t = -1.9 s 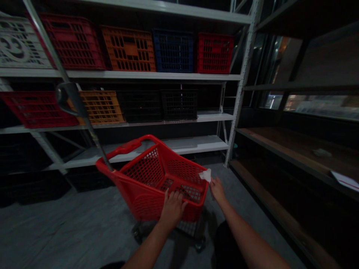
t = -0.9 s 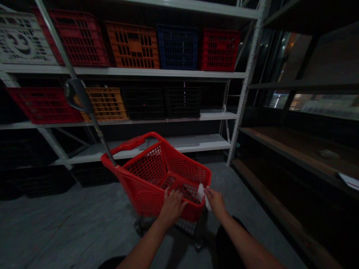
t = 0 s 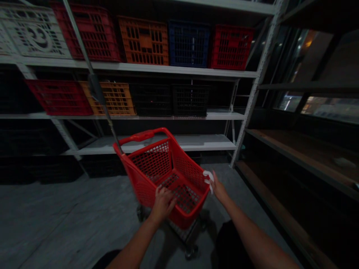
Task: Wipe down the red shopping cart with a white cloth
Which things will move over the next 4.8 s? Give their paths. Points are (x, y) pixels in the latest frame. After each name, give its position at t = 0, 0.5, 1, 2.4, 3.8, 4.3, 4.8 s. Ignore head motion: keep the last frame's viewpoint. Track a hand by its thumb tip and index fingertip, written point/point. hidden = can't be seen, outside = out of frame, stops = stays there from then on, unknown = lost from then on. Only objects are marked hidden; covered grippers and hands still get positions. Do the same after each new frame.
red shopping cart: (165, 179) (168, 179) (168, 178) (163, 186) (165, 187) (164, 188) (157, 188)
white cloth: (209, 179) (210, 176) (206, 195) (187, 169) (181, 204) (183, 180) (175, 181)
left hand: (175, 198)/(174, 203) (177, 196)/(176, 200) (178, 195)/(176, 199) (183, 222)/(180, 225) (167, 219)/(162, 226) (157, 222)/(151, 226) (139, 218)/(134, 228)
right hand: (210, 180)/(211, 172) (210, 177)/(211, 172) (200, 202)/(196, 198) (188, 171)/(187, 168) (180, 217)/(175, 218) (181, 186)/(177, 186) (177, 185)/(172, 184)

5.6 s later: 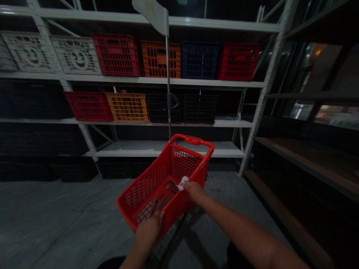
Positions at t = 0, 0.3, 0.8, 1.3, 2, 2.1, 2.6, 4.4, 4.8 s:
white cloth: (183, 183) (214, 153) (203, 168) (210, 166) (212, 168) (220, 158) (219, 161) (212, 164) (206, 168)
left hand: (162, 214)/(159, 214) (146, 215)/(144, 217) (138, 212)/(138, 217) (180, 183)/(176, 187) (180, 187)/(176, 192) (180, 189)/(175, 194) (180, 190)/(175, 195) unknown
right hand: (187, 189)/(180, 185) (216, 156)/(211, 153) (208, 178)/(199, 172) (208, 174)/(208, 163) (210, 173)/(215, 164) (218, 161)/(220, 153) (214, 168)/(209, 164) (214, 172)/(215, 178) (204, 179)/(208, 181)

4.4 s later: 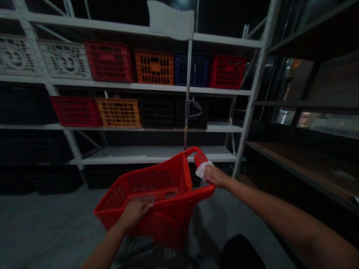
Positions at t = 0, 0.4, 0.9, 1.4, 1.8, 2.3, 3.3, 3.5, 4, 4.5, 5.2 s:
white cloth: (203, 170) (198, 174) (202, 176) (201, 169) (205, 182) (197, 151) (196, 165) (192, 167) (189, 166) (186, 180) (185, 172)
right hand: (204, 178)/(206, 184) (195, 185)/(199, 188) (189, 187)/(193, 188) (205, 169)/(198, 166) (206, 192)/(206, 179) (199, 149)/(196, 143) (197, 163)/(195, 163) (193, 171)/(190, 167) (189, 170)/(184, 164) (186, 178)/(183, 179) (185, 172)/(186, 175)

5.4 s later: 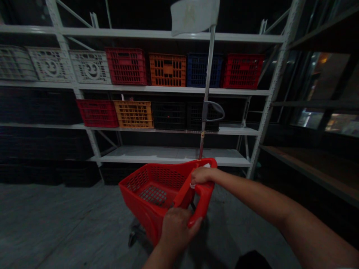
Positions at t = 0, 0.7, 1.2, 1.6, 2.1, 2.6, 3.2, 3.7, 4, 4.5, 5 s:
red shopping cart: (166, 199) (169, 195) (169, 188) (169, 190) (171, 194) stops
white cloth: (195, 182) (208, 171) (203, 188) (212, 176) (205, 196) (203, 177) (199, 181) (210, 165) (208, 164) (206, 164) (205, 198)
left hand: (198, 217)/(190, 221) (188, 216)/(182, 219) (182, 204)/(177, 208) (182, 210)/(177, 211) (173, 211)/(169, 215) (171, 200)/(165, 203) (169, 200)/(161, 207) (160, 200)/(154, 206) (165, 198)/(156, 208) (160, 197)/(153, 205) (151, 194)/(148, 199)
right hand: (192, 185)/(195, 186) (210, 175)/(204, 170) (203, 183)/(194, 178) (211, 169)/(197, 170) (211, 189)/(205, 190) (203, 181)/(199, 175) (200, 186)/(196, 177) (209, 170)/(208, 170) unknown

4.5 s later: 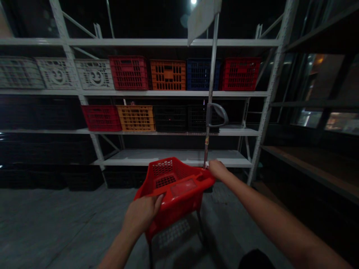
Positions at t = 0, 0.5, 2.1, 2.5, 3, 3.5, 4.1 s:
red shopping cart: (173, 194) (172, 193) (176, 192) (175, 193) (174, 194) (182, 191) (183, 193)
white cloth: (207, 164) (207, 197) hidden (201, 155) (209, 167) (215, 179) (210, 190)
left hand: (163, 196)/(157, 205) (155, 194)/(152, 199) (144, 189)/(144, 184) (163, 191)/(162, 184) (152, 186)/(152, 179) (194, 203)/(189, 201) (176, 207)/(170, 214)
right hand: (206, 168)/(208, 169) (194, 181)/(197, 186) unknown

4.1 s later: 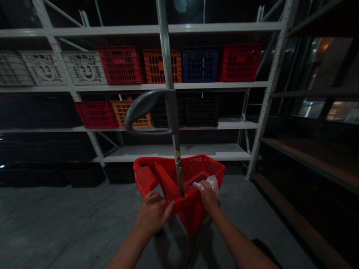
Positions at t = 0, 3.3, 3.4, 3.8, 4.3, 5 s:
white cloth: (209, 184) hidden (157, 191) (172, 194) (174, 187) (231, 182)
left hand: (173, 202)/(167, 209) (153, 205)/(149, 212) (152, 203)/(148, 211) (148, 198)/(146, 202) (146, 191)/(147, 193) (150, 188)/(146, 192)

